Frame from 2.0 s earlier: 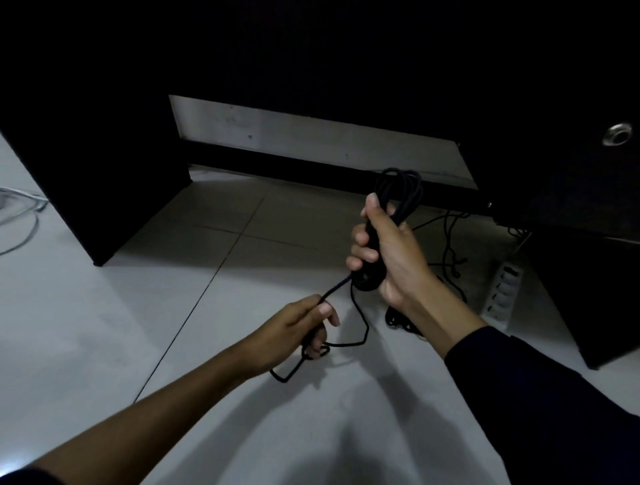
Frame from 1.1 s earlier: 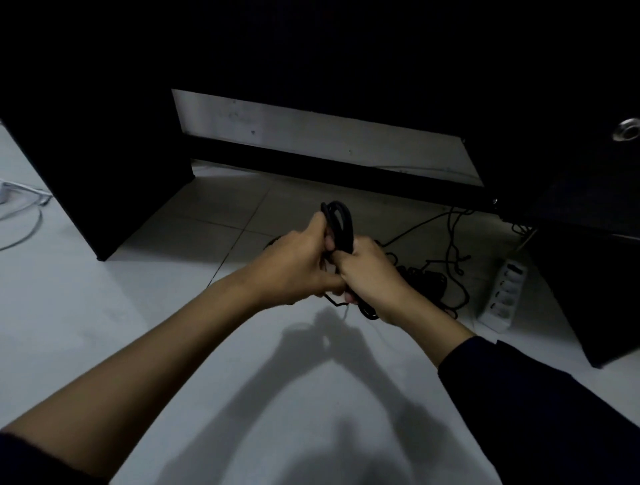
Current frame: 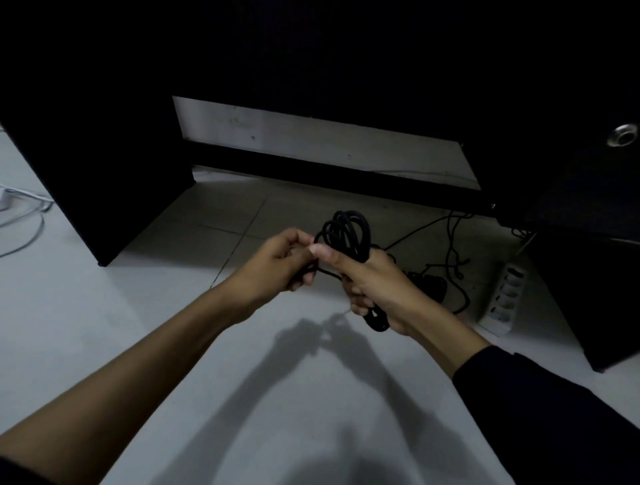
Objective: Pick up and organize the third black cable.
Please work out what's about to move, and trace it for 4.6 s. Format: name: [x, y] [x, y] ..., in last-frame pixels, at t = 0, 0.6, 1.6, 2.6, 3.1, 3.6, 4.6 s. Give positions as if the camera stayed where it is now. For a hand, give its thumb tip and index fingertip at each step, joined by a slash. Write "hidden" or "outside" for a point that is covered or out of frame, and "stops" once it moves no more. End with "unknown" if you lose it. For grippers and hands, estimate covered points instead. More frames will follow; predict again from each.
coiled black cable: [358, 260] [356, 256] [381, 233] [352, 245] [361, 250] [343, 251] [311, 236]
left hand: [319, 247]/[321, 251] [332, 252]/[309, 220] [348, 297]/[346, 326] [350, 263]/[331, 270] [316, 232]/[313, 233] [333, 222]/[309, 203] [320, 216]/[332, 219]
right hand: [318, 247]/[323, 270] [332, 243]/[330, 260] [376, 196]/[366, 212] [336, 240]/[334, 261] [321, 260]/[355, 269] [317, 248]/[318, 256] [291, 246]/[291, 254]

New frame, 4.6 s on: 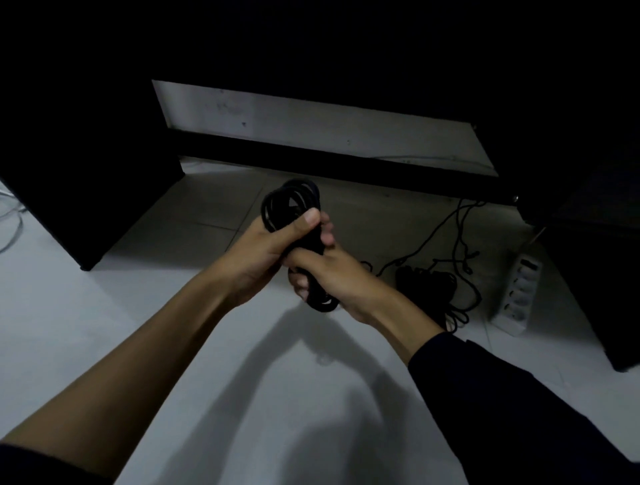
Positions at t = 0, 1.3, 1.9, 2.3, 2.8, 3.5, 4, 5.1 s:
coiled black cable: [305, 242] [239, 202] [290, 248] [274, 249] [290, 247] [319, 248] [308, 232] [311, 244]
left hand: [315, 220]/[330, 222] [259, 180]/[255, 193] [309, 234]/[311, 264] [297, 236]/[288, 248] [309, 225]/[314, 244] [346, 239]/[346, 246] [336, 221]/[332, 230] [337, 236]/[340, 251]
right hand: [282, 254]/[282, 265] [300, 261]/[312, 275] [298, 264]/[295, 264] [336, 252]/[343, 259] [337, 210]/[333, 218] [332, 210]/[346, 205] [349, 216]/[345, 216] [356, 266]/[355, 273]

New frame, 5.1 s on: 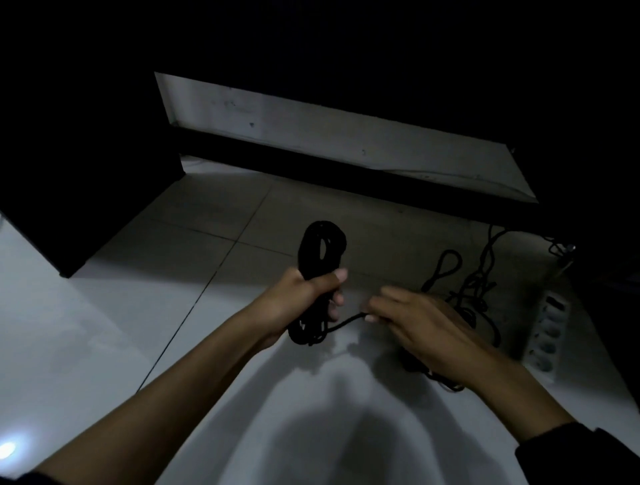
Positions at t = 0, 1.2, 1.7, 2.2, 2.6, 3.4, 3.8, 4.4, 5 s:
coiled black cable: [317, 282] [318, 290] [341, 307] [326, 298] [295, 293] [334, 307] [321, 296] [333, 319] [345, 313]
left hand: [348, 275]/[351, 292] [351, 287]/[336, 301] [371, 297]/[371, 308] [350, 281]/[348, 294] [319, 279]/[317, 286] [357, 290]/[348, 312] [352, 284]/[340, 307] [349, 306]/[340, 325] [373, 289]/[362, 309]
right hand: [369, 315]/[367, 321] [405, 276]/[404, 253] [387, 269]/[381, 264] [401, 259]/[391, 265] [423, 260]/[406, 266] [397, 252]/[382, 254] [403, 266]/[401, 261] [420, 253]/[413, 258] [393, 268]/[388, 273]

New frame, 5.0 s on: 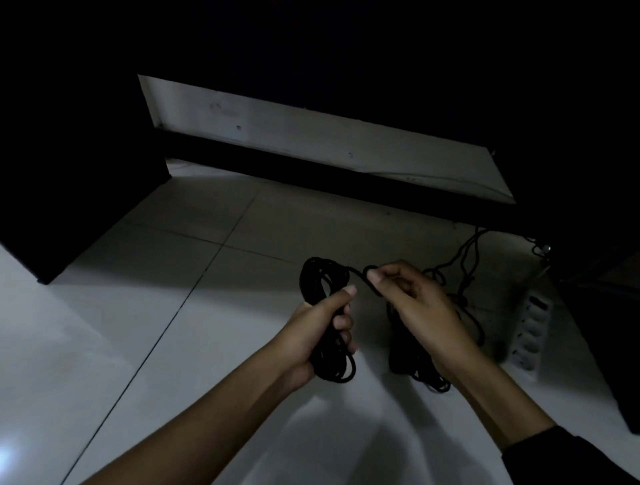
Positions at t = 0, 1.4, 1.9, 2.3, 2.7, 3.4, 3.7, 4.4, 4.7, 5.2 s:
coiled black cable: [328, 316] [314, 310] [332, 302] [336, 292] [316, 266] [344, 286] [352, 305] [340, 304] [363, 327] [384, 308]
left hand: [356, 292]/[345, 312] [336, 286]/[330, 299] [355, 281]/[356, 287] [356, 262]/[355, 290] [326, 234]/[335, 252] [370, 274]/[371, 287] [378, 296]/[379, 320] [379, 304]/[371, 300] [400, 346]/[396, 341] [419, 300]/[410, 309]
right hand: [375, 271]/[370, 276] [385, 281]/[373, 286] [360, 300]/[349, 277] [355, 307]/[349, 287] [364, 314]/[380, 330] [380, 312]/[379, 321] [385, 309]/[376, 314] [407, 297]/[403, 300] [412, 284]/[401, 281] [423, 265]/[420, 271]

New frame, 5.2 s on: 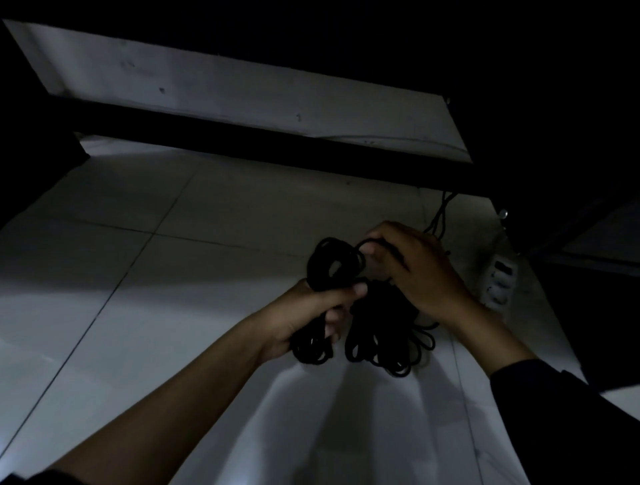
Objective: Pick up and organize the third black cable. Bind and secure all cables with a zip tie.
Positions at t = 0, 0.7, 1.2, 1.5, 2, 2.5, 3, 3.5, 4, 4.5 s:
coiled black cable: [324, 299] [335, 299] [337, 300] [329, 300] [346, 301] [366, 320] [386, 333] [401, 339] [399, 331] [412, 336]
bundle of black cables: [383, 324] [383, 324] [384, 324] [376, 323] [376, 324] [393, 337] [411, 354] [418, 361] [423, 356] [435, 365]
left hand: [363, 287]/[353, 298] [369, 273]/[357, 299] [364, 279]/[357, 299] [346, 284]/[343, 305] [360, 293]/[352, 306] [411, 325]/[396, 316] [437, 340]/[412, 329] [458, 357]/[452, 347] [450, 353]/[445, 347] [466, 369]/[453, 358]
right hand: [369, 244]/[366, 250] [394, 263]/[382, 248] [398, 294]/[402, 272] [400, 312]/[408, 305] [394, 320]/[400, 324] [407, 323]/[411, 322] [429, 346]/[436, 347] [433, 371]/[440, 356] [476, 374]/[470, 344] outside/[521, 484]

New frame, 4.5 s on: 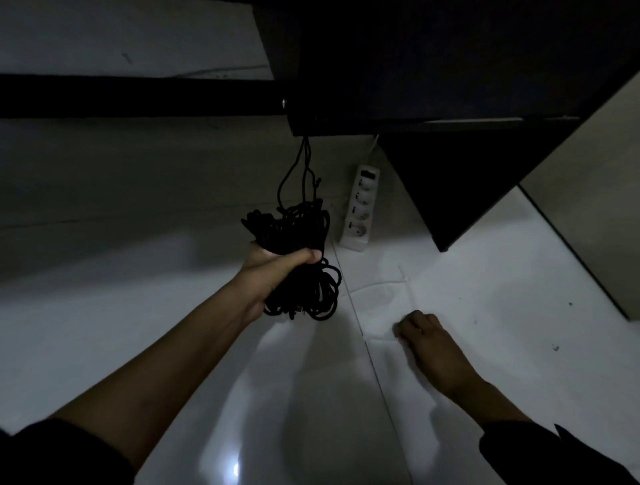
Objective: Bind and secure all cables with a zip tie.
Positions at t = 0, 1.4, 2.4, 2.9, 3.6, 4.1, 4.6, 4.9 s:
coiled black cable: [272, 242] [267, 262] hidden hidden hidden hidden hidden hidden
bundle of black cables: [299, 260] [285, 280] [292, 278] [289, 277] stops
white zip tie: [385, 338] [304, 251] [269, 249] [276, 250] [287, 242] [292, 238] [294, 244] [293, 245]
left hand: [319, 253]/[312, 249] [303, 278]/[260, 268] [308, 277]/[274, 241] [269, 253]/[261, 222] [276, 251]/[283, 246] [282, 238]/[286, 243] [283, 242]/[290, 244] [284, 242]/[293, 244]
right hand: [409, 341]/[396, 330] [314, 264]/[314, 270] [288, 256]/[282, 253] [291, 249]/[288, 248] [288, 249]/[281, 244] [294, 246]/[285, 240] [296, 249]/[284, 239] [289, 253]/[288, 241]

